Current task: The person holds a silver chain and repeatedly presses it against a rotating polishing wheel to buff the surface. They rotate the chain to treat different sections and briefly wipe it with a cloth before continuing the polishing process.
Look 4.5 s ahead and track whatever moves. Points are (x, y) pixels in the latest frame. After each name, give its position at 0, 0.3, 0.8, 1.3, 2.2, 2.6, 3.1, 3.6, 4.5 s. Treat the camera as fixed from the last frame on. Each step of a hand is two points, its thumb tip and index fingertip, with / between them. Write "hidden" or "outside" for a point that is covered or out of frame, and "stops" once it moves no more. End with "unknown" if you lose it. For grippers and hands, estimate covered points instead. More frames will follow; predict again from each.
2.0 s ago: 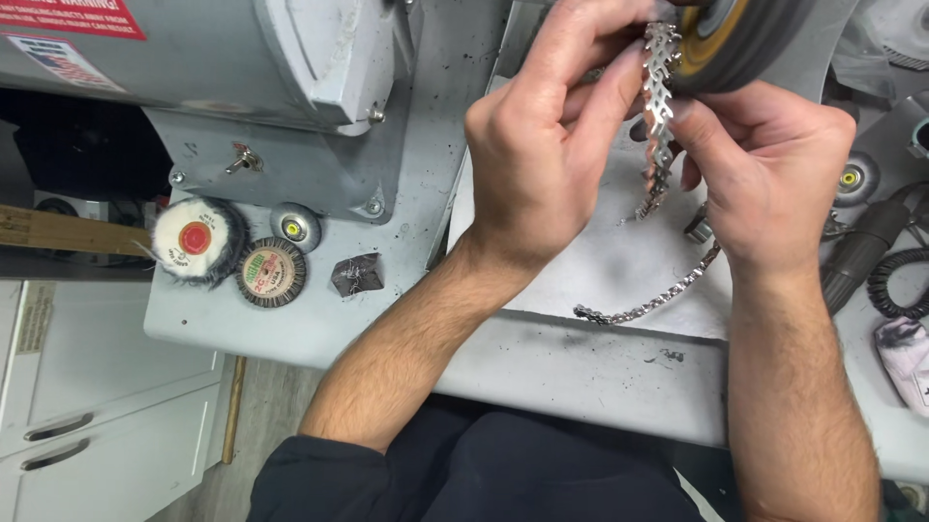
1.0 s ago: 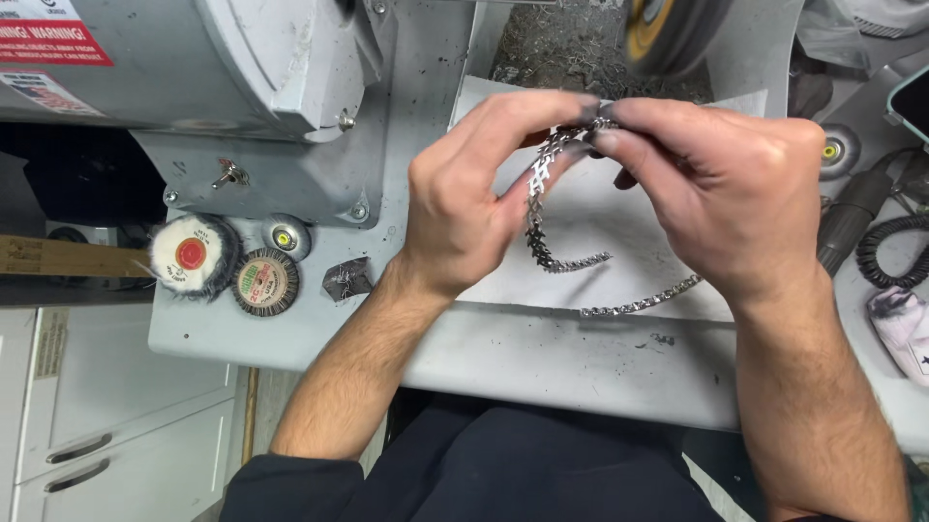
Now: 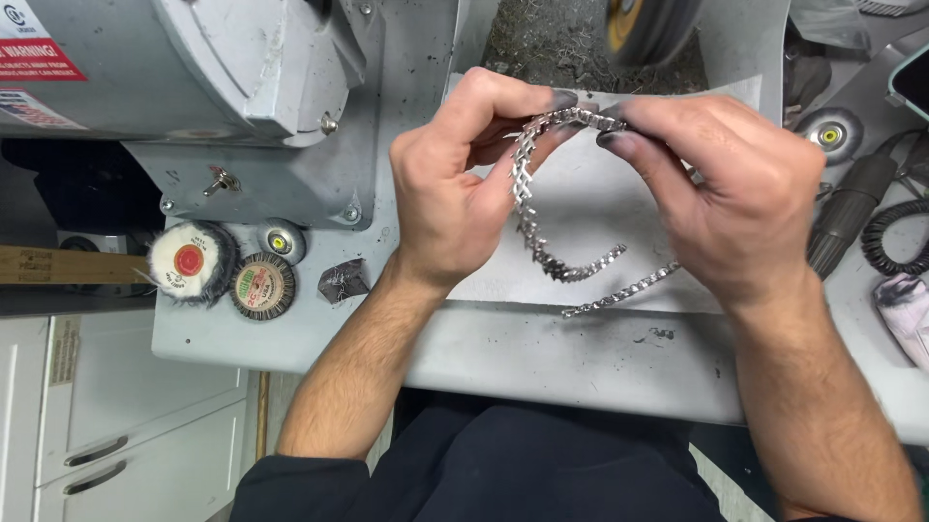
silver link chain: (578, 117) (573, 138) (561, 142) (529, 177) (572, 282) (582, 280) (584, 203) (578, 177) (594, 255)
white cloth-wrapped polishing compound bar: (906, 316) (906, 316) (906, 316) (906, 316) (615, 131) (615, 120) (659, 142) hidden hidden
left hand: (562, 131)/(546, 107) (553, 151)/(535, 129) (534, 152)/(533, 142) (462, 202)/(471, 193) (536, 190)/(543, 235) (536, 188)/(545, 233) (544, 207)/(553, 228) (526, 183)/(512, 162) (564, 255)/(539, 236)
right hand: (609, 128)/(622, 114) (608, 152)/(622, 125) (581, 151)/(583, 112) (872, 278)/outside (609, 130)/(602, 119) (600, 124)/(596, 131) (640, 188)/(664, 128) unknown

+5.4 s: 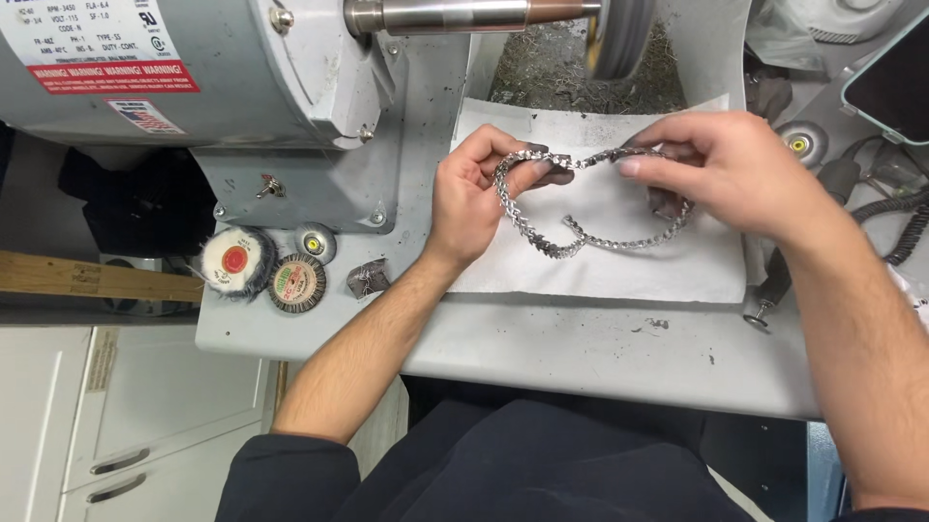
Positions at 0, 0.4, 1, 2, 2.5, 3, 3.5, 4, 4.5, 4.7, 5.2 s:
silver link chain: (581, 162) (597, 164) (592, 146) (566, 166) (551, 184) (547, 163) (563, 153) (553, 106) (553, 73) (550, 71) (562, 72)
left hand: (545, 166)/(526, 163) (557, 169)/(532, 163) (561, 160)/(534, 153) (522, 164)/(502, 158) (526, 183)/(512, 180) (545, 173)/(540, 159) (521, 174)/(541, 155) (522, 114)/(524, 100) (532, 85)/(537, 61) (532, 78)/(536, 52) (533, 68)/(534, 45)
right hand: (625, 168)/(628, 163) (671, 182)/(644, 165) (676, 164)/(658, 167) (702, 161)/(679, 149) (609, 199)/(593, 161) (573, 185)/(579, 166) (588, 169)/(593, 153) (589, 125)/(590, 111) (601, 93)/(603, 97) (600, 85)/(599, 98) (603, 82)/(609, 94)

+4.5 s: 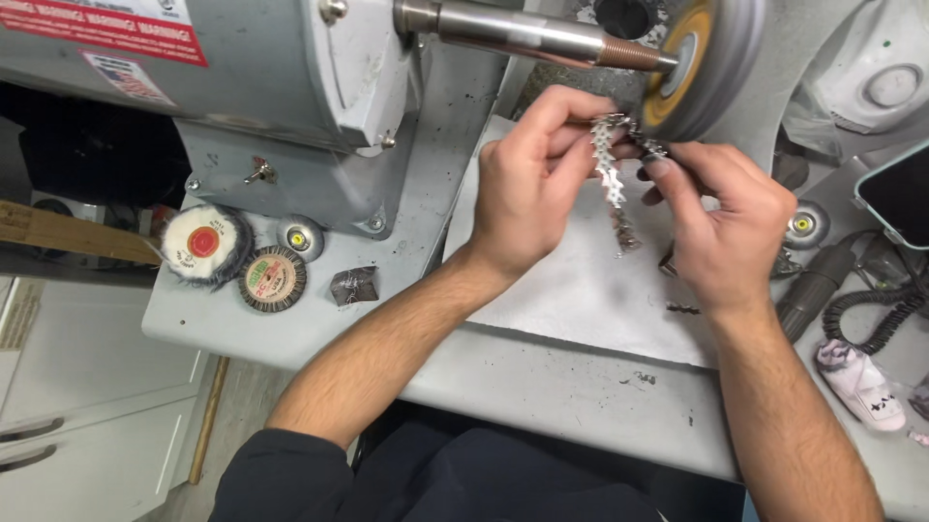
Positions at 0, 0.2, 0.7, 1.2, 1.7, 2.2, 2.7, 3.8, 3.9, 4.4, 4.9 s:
silver link chain: (615, 125) (613, 123) (623, 125) (619, 129) (631, 130) (612, 125) (597, 135) (613, 127) (615, 131) (639, 135) (623, 140)
left hand: (595, 136)/(609, 113) (598, 130)/(611, 104) (601, 119)/(609, 96) (597, 121)/(604, 88) (601, 118)/(606, 83) (585, 124)/(597, 88) (584, 134)/(584, 110) (600, 138)/(600, 110) (599, 132)/(613, 105) (624, 118)/(630, 94) (601, 141)/(619, 119)
right hand: (655, 154)/(656, 157) (658, 146)/(653, 158) (657, 140)/(659, 153) (649, 140)/(648, 151) (651, 139)/(642, 158) (640, 143)/(645, 149) (641, 166)/(657, 164) (649, 153)/(653, 156) (650, 150)/(647, 161) (653, 146)/(653, 157) (657, 154)/(656, 160)

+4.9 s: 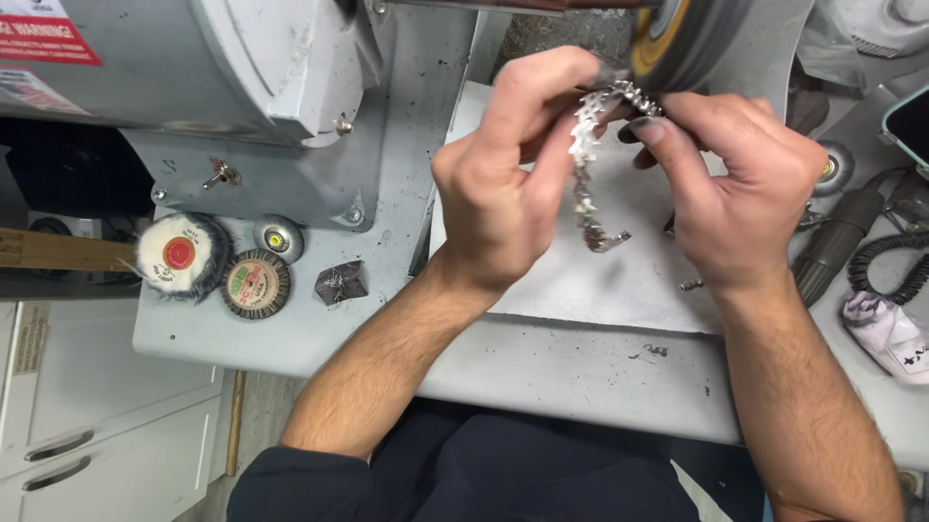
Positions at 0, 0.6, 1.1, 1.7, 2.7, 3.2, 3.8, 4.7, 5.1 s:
silver link chain: (602, 99) (593, 85) (615, 87) (612, 90) (572, 73) (576, 71) (597, 76) stops
left hand: (575, 103)/(592, 75) (583, 79)/(590, 45) (593, 70)/(591, 25) (587, 73)/(583, 33) (575, 85)/(551, 58) (569, 76)/(559, 28) (576, 70)/(570, 12) (572, 75)/(558, 9) (579, 76)/(561, 8)
right hand: (646, 111)/(646, 118) (641, 99)/(641, 124) (640, 96)/(632, 118) (638, 95)/(636, 123) (630, 122)/(646, 113) (631, 104)/(631, 116) (627, 93)/(632, 123) (624, 100)/(630, 130) (630, 104)/(631, 115)

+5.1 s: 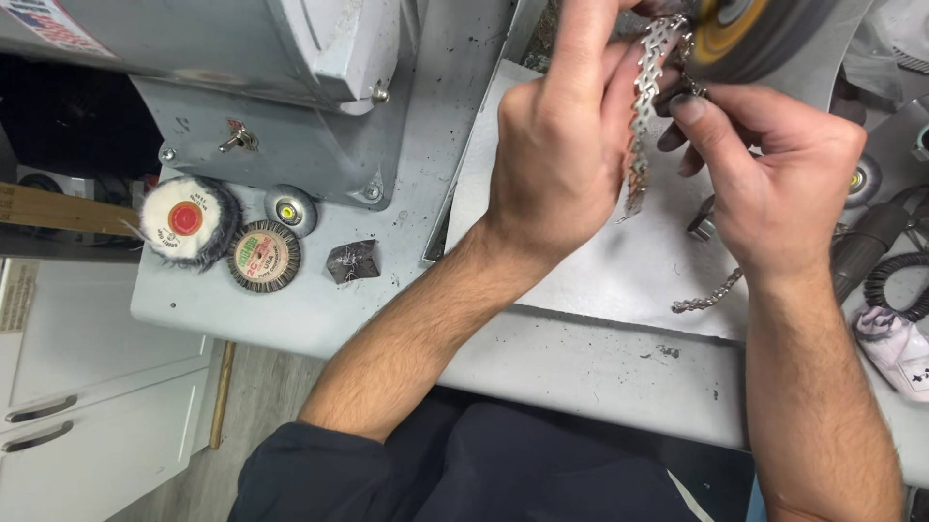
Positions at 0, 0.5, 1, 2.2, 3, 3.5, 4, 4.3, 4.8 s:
silver link chain: (652, 58) (661, 62) (622, 48) (656, 76) (637, 137) (674, 133) (681, 107) (675, 93) (693, 85)
left hand: (641, 59)/outside (644, 63)/outside (633, 74)/(611, 29) (643, 48)/outside (615, 141)/(652, 81) (637, 138)/(678, 125) (644, 112)/(679, 102) (657, 85)/(687, 75) (685, 58)/(699, 38)
right hand: (682, 94)/(681, 107) (678, 99)/(677, 103) (684, 101)/(689, 110) (691, 82)/(686, 87) (677, 122)/(690, 127) (683, 145)/(694, 119) (713, 119)/(707, 104) (708, 105)/(709, 106) (722, 81)/(709, 106)

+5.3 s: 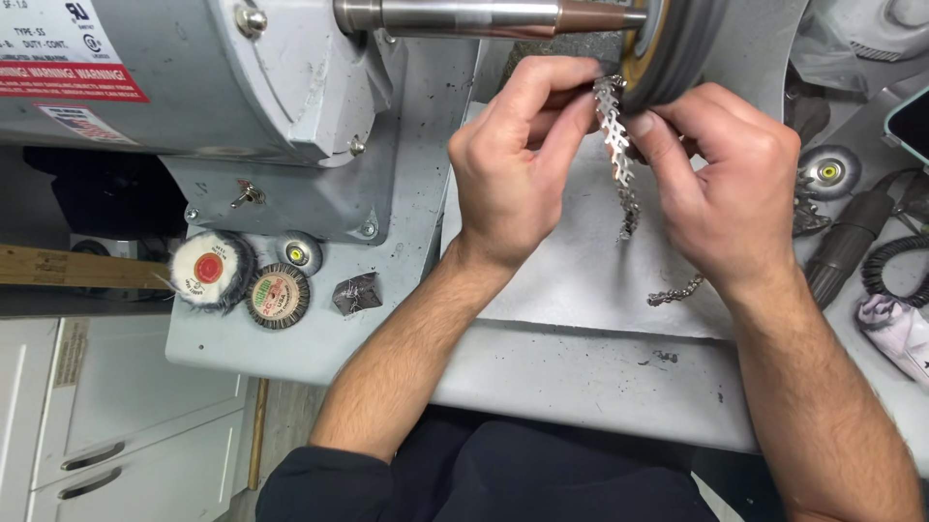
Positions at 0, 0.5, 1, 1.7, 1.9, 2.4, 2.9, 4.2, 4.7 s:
silver link chain: (608, 107) (594, 111) (595, 106) (611, 104) (610, 104) (610, 105) (585, 109) (601, 101) (574, 94)
left hand: (594, 94)/(597, 80) (579, 99)/(584, 78) (578, 99)/(585, 82) (594, 87)/(597, 70) (591, 88)/(596, 70) (589, 92)/(591, 75) (555, 117)/(572, 96) (581, 81)/(584, 58) (557, 100)/(564, 80)
right hand: (645, 110)/(636, 124) (631, 115)/(636, 139) (623, 124)/(632, 139) (625, 117)/(623, 134) (626, 120)/(626, 136) (626, 122)/(623, 132) (614, 133)/(622, 128) (627, 110)/(627, 137) (610, 143)/(620, 136)

